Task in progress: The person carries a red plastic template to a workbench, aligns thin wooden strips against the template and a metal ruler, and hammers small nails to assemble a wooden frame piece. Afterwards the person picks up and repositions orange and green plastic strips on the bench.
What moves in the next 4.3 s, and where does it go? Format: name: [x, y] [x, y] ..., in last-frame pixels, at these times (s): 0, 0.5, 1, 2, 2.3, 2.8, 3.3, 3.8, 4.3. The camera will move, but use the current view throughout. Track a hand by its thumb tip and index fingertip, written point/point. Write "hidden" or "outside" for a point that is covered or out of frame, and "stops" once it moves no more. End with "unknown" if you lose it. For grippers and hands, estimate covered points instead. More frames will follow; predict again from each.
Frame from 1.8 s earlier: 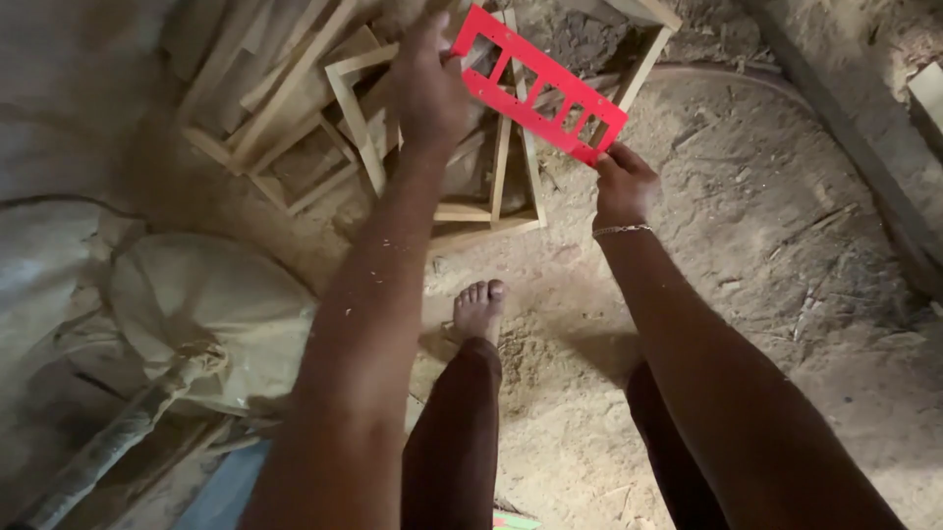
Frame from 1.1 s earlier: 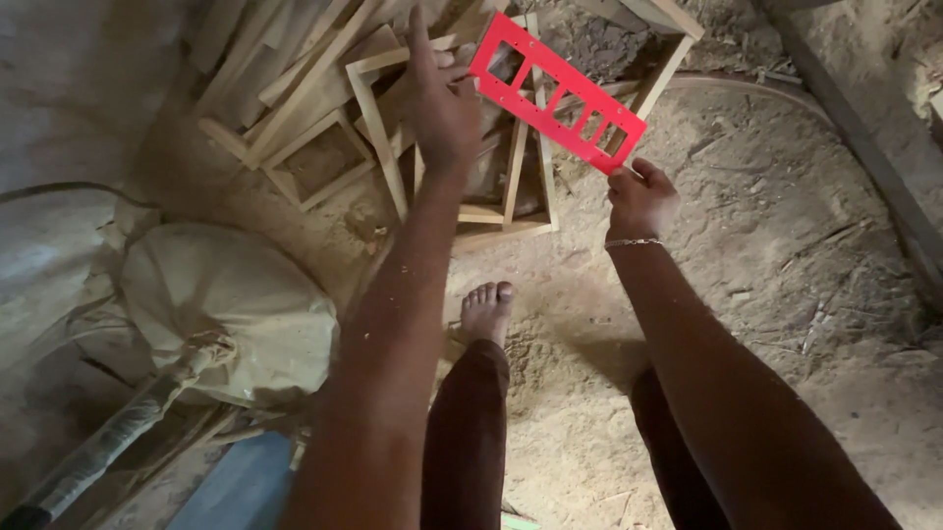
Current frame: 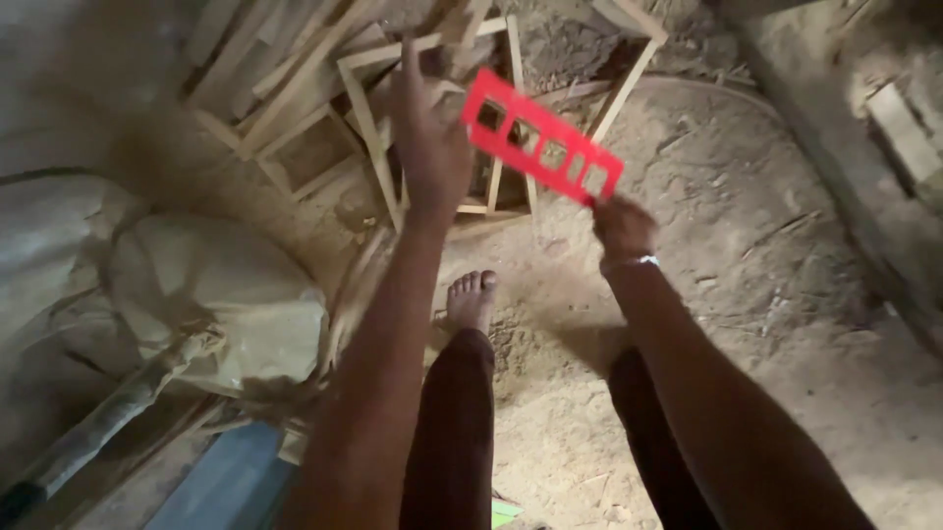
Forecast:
red plastic template with square cutouts: [541, 137] [672, 484] outside hidden hidden hidden hidden hidden hidden
left hand: [449, 96]/[401, 14] [536, 413]/[547, 400] outside unknown
right hand: [582, 179]/[586, 182] [739, 441]/[738, 422] outside unknown

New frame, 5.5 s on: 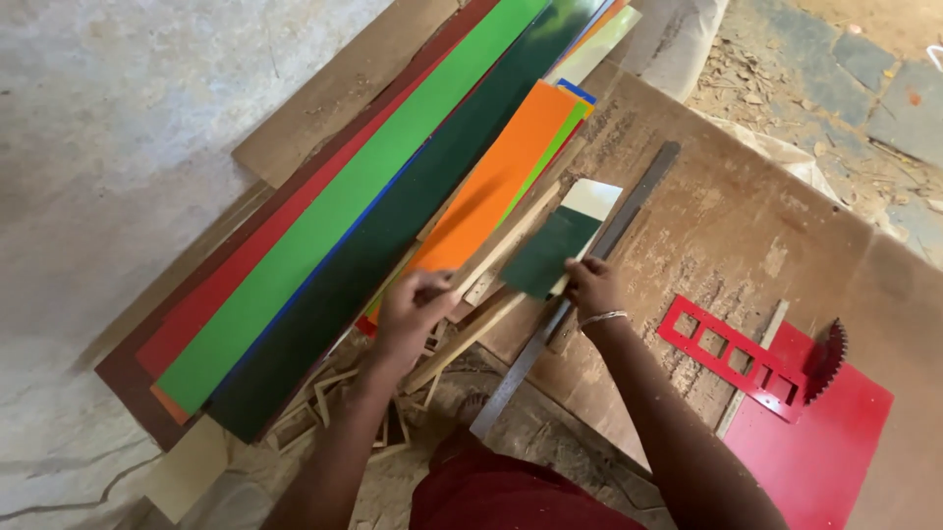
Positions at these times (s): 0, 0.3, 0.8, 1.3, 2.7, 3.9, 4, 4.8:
red plastic template with square cutouts: [732, 358] [732, 358] [732, 358] [732, 358] [723, 345] [437, 265] [438, 265] [434, 215]
thin wooden strip with nails: [501, 238] [429, 308] [349, 340] [540, 396] [532, 320] [323, 417] [326, 412] [368, 355]
claw hammer with wooden handle: [464, 339] [476, 336] [508, 399] [700, 446] [739, 499] stops
left hand: [453, 298]/[447, 283] [428, 391]/[427, 344] [373, 392]/[364, 348] [536, 420]/[550, 421] [524, 373]/[516, 364] [342, 438]/[348, 437] [343, 433]/[349, 433] [383, 388]/[378, 382]
right hand: [567, 258]/[562, 266] [487, 333]/[491, 320] [497, 392]/[489, 389] [673, 453]/[672, 429] [685, 366]/[709, 314] [449, 291]/[402, 269] [449, 294]/[400, 269] [509, 282]/[477, 241]

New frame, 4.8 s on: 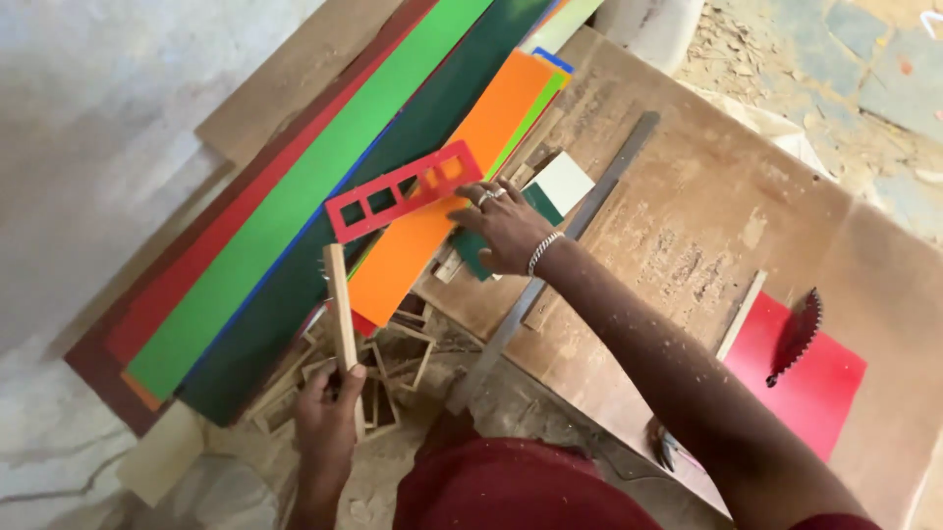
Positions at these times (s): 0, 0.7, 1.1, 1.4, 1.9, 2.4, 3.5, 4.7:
red plastic template with square cutouts: [404, 191] [436, 197] [667, 325] [688, 328] [691, 328] stops
thin wooden strip with nails: [345, 336] [343, 326] [464, 297] [569, 297] [598, 287] [607, 300] [612, 295] [651, 297]
left hand: [360, 368]/[356, 363] [353, 362]/[350, 364] [458, 337]/[448, 322] [541, 333]/[538, 303] [591, 316]/[593, 287] [569, 375]/[596, 300] [570, 369]/[609, 285] [655, 339]/[631, 281]
right hand: [487, 260]/[452, 218] [448, 227]/[443, 166] [647, 350]/[672, 298] [674, 354]/[695, 309] [680, 357]/[702, 316] stops

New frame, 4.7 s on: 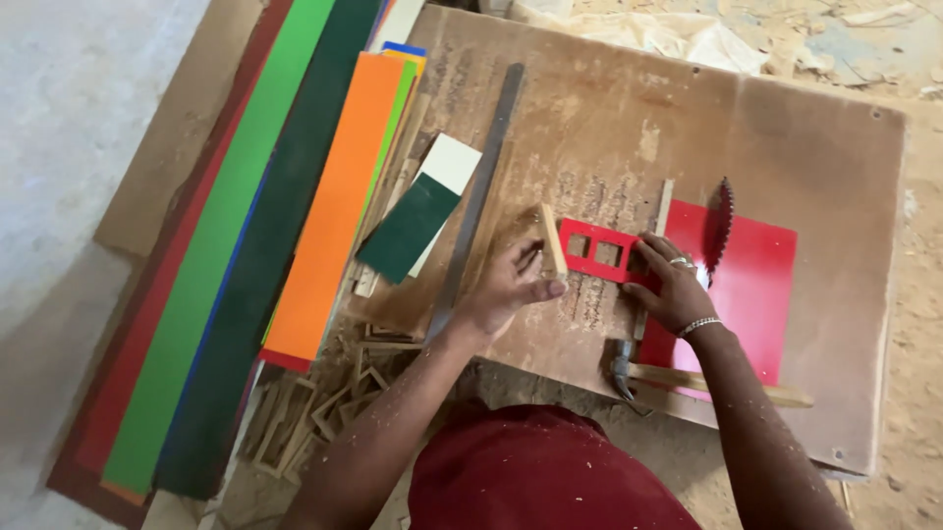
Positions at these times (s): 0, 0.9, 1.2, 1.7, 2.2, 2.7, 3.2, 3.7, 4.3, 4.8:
thin wooden strip with nails: [554, 244] [562, 240] [590, 279] [614, 258] [605, 253] [594, 257] [532, 257] [540, 252] stops
left hand: [553, 286]/[544, 234] [576, 293]/[553, 233] [588, 384]/[580, 253] [612, 322]/[593, 248] [606, 303]/[588, 241] [590, 280]/[581, 247] [521, 222]/[526, 225] [533, 334]/[536, 251] [534, 324]/[543, 260] [530, 327]/[539, 264]
right hand: [627, 286]/[639, 240] [632, 281]/[647, 238] [611, 273]/[600, 261] [620, 257]/[597, 246] [615, 253]/[590, 241] [597, 255]/[575, 247] [556, 320]/[556, 296] [547, 287]/[549, 282] [609, 293]/[634, 241] [607, 292]/[629, 247]

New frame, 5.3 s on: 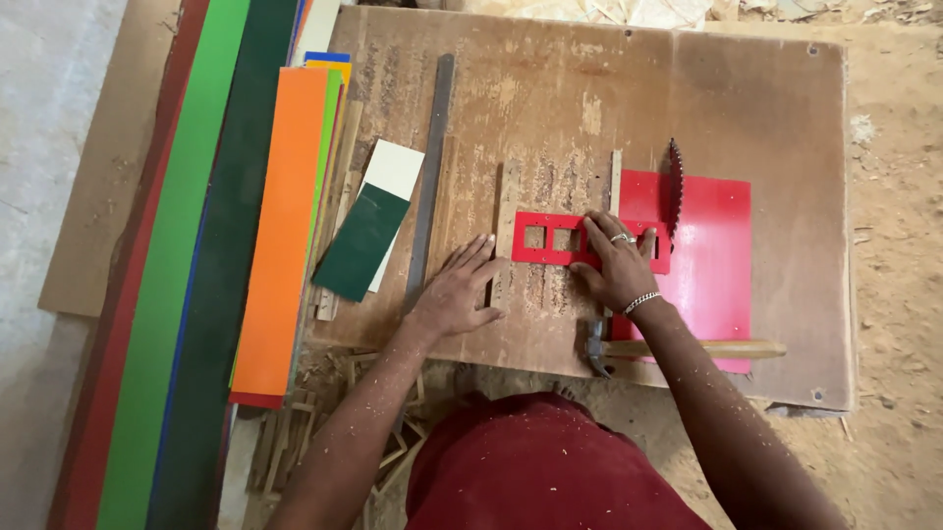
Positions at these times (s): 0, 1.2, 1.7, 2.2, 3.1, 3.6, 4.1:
red plastic template with square cutouts: [591, 241] [590, 237] [592, 233] [593, 235] [593, 205] stops
right hand: [573, 266]/[588, 218] [569, 263]/[583, 214] [570, 260]/[585, 212] [571, 262]/[586, 213] [571, 231]/[585, 184] stops

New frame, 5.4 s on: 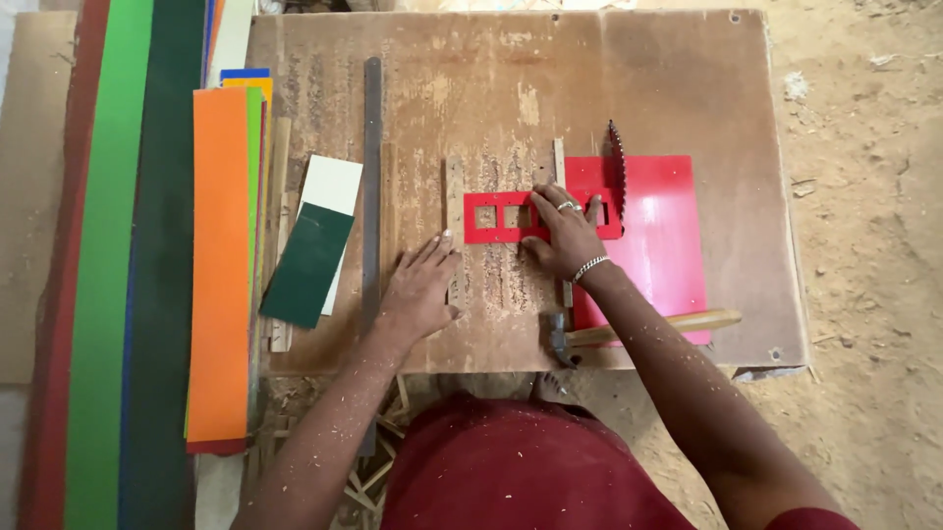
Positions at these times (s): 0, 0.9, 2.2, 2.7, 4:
red plastic template with square cutouts: [542, 215] [541, 181] [537, 112] stops
claw hammer with wooden handle: [644, 328] [644, 328] [652, 343] [518, 270] [534, 260]
left hand: [457, 316]/[456, 255] [451, 313]/[457, 265] [451, 286]/[458, 268] [454, 290]/[462, 268] [456, 297]/[466, 265]
right hand: [527, 243]/[533, 195] [526, 209]/[533, 160] [645, 358]/[653, 330] [523, 292]/[515, 247] [527, 274]/[523, 227]

